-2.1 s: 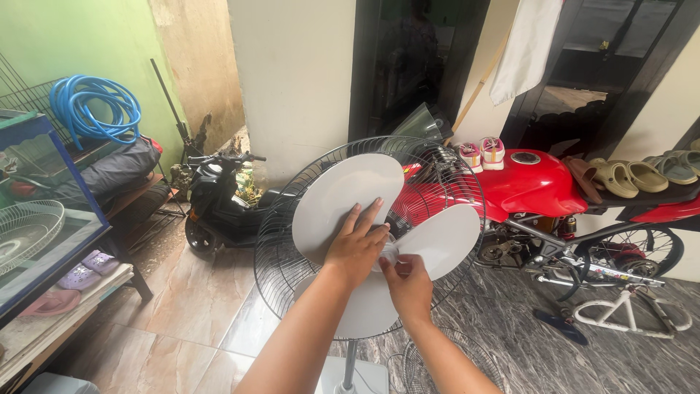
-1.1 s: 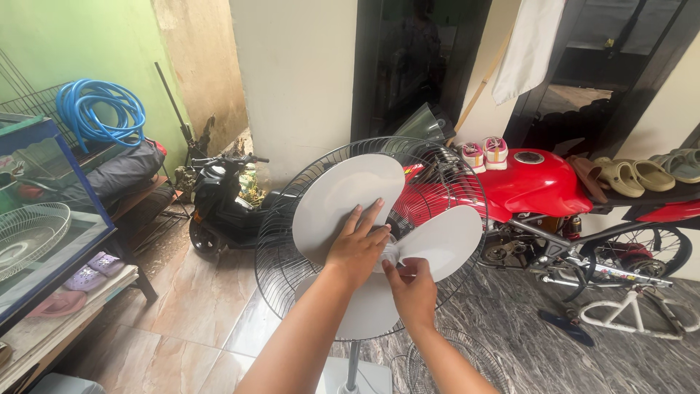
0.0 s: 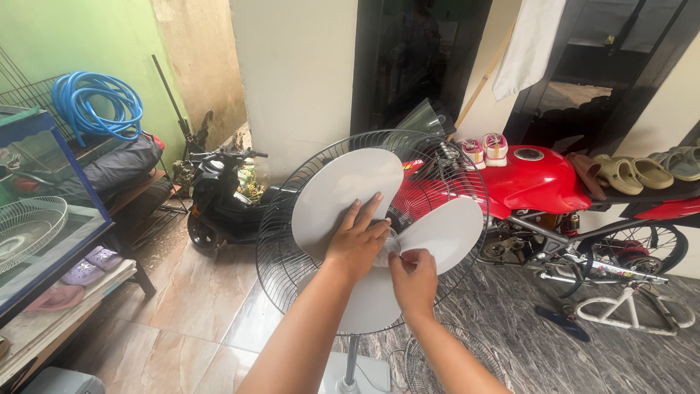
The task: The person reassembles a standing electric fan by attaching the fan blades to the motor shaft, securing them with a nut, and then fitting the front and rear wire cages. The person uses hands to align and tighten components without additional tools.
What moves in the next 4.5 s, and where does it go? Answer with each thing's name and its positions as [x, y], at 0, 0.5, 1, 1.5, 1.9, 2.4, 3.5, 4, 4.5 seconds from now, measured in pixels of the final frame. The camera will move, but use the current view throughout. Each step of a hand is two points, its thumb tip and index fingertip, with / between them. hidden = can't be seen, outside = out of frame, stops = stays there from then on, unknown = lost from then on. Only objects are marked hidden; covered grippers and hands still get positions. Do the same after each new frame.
right hand: [392, 254]/[403, 255] [377, 260]/[396, 250] [380, 273]/[392, 250] [379, 262]/[396, 252] [379, 271]/[384, 250] [381, 256]/[394, 257] [383, 256]/[392, 258] [382, 271]/[387, 246] [378, 254]/[397, 257]

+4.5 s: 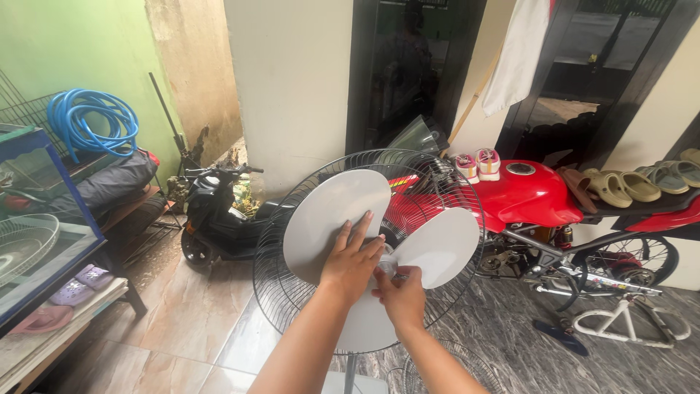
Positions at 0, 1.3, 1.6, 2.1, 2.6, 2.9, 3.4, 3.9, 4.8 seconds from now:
right hand: [376, 270]/[395, 272] [373, 278]/[386, 269] [394, 277]/[379, 260] [374, 272]/[392, 272] [375, 275]/[395, 270] [378, 278]/[392, 267] [383, 278]/[390, 268] [372, 272]/[394, 268] [376, 280]/[389, 266]

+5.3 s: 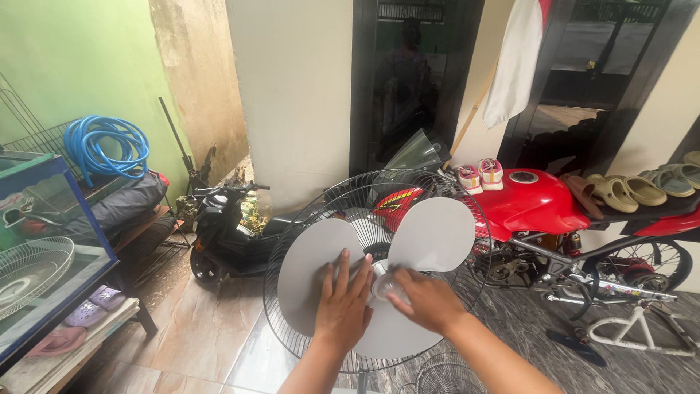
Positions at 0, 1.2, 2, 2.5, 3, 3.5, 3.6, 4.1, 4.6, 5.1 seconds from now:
left hand: [367, 310]/[368, 266] [362, 331]/[372, 308] [430, 376]/[441, 360] outside/[500, 380] outside outside outside outside outside outside
right hand: [391, 296]/[399, 277] [435, 280]/[423, 245] [489, 334]/[481, 308] [550, 361]/[541, 341] outside/[597, 373] outside outside outside outside outside

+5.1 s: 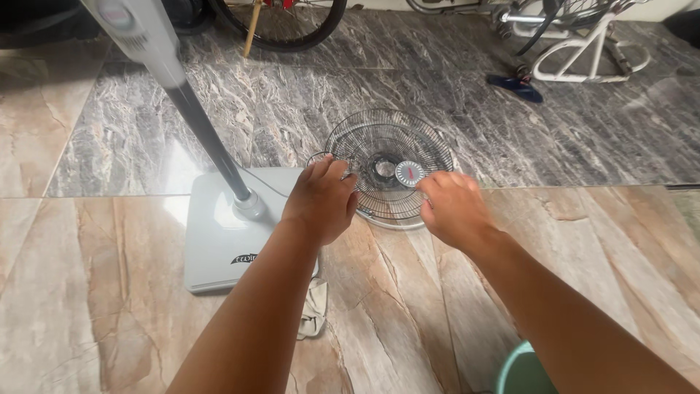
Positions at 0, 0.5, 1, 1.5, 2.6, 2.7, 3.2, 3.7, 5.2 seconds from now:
black wire front fan cage: [388, 165] [388, 165] [388, 165] [388, 165] [382, 215] [372, 229] [312, 271] [272, 295] [259, 304]
round Cosmos logo cap: [409, 173] [409, 173] [409, 173] [409, 173] [404, 228] [395, 243] [344, 282] [304, 306] [288, 339]
left hand: [355, 195]/[353, 176] [357, 217]/[353, 205] [351, 240]/[347, 227] [357, 253]/[350, 240] [328, 264]/[309, 249] [319, 265]/[294, 250] [258, 314]/[241, 302] [209, 344]/[192, 324] [290, 339]/[281, 322]
right hand: [425, 203]/[422, 187] [409, 216]/[407, 205] [407, 230]/[404, 215] [401, 226]/[399, 195] [388, 256]/[392, 256] [376, 273]/[376, 270] [326, 334]/[323, 333] [278, 374]/[274, 372] [286, 336]/[279, 305]

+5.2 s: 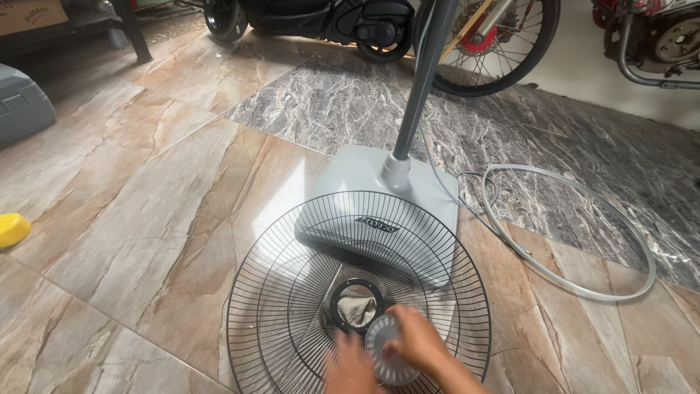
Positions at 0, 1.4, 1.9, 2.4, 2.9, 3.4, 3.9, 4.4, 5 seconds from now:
black wire front fan cage: [358, 304] [295, 185] [324, 271] [330, 304] [330, 308] [324, 307] [329, 307] stops
round Cosmos logo cap: [392, 349] [425, 259] [431, 273] [411, 302] [399, 306] [363, 290] [332, 291] [327, 294] [332, 300]
left hand: [373, 371]/[368, 344] [197, 151]/[211, 139] [195, 247]/[208, 238] [198, 311]/[211, 314] [242, 309]/[201, 315] [299, 299]/[283, 278] [307, 310]/[298, 285] [313, 315]/[297, 298] [300, 305]/[277, 286]
right hand: [386, 349]/[389, 305] [446, 243]/[438, 235] [455, 263]/[446, 251] [431, 294]/[423, 276] [417, 288]/[409, 273] [381, 277]/[380, 265] [347, 274]/[350, 259] [343, 277]/[347, 259] [348, 285]/[349, 269]

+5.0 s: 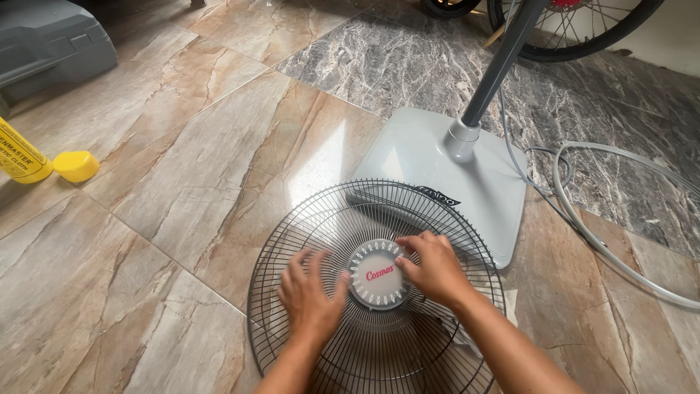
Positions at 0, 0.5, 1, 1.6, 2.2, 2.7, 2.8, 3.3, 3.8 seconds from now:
black wire front fan cage: [376, 285] [373, 293] [378, 293] [375, 291] [376, 300] stops
round Cosmos logo cap: [380, 274] [379, 286] [395, 285] [382, 282] [395, 279] [416, 267] [426, 272] [426, 266] [392, 284]
left hand: [344, 274]/[321, 252] [255, 270]/[237, 288] [266, 257]/[247, 276] [277, 259]/[247, 274] [307, 263]/[288, 252] [393, 259]/[402, 253] [411, 260]/[416, 256] [407, 255]/[411, 252] [327, 271]/[327, 259]
right hand: [398, 261]/[398, 243] [398, 265]/[397, 260] [415, 260]/[409, 259] [396, 267]/[401, 241] [416, 256]/[412, 253] [430, 259]/[422, 254] [426, 266]/[416, 259] [426, 262]/[417, 259] [416, 266]/[415, 254]

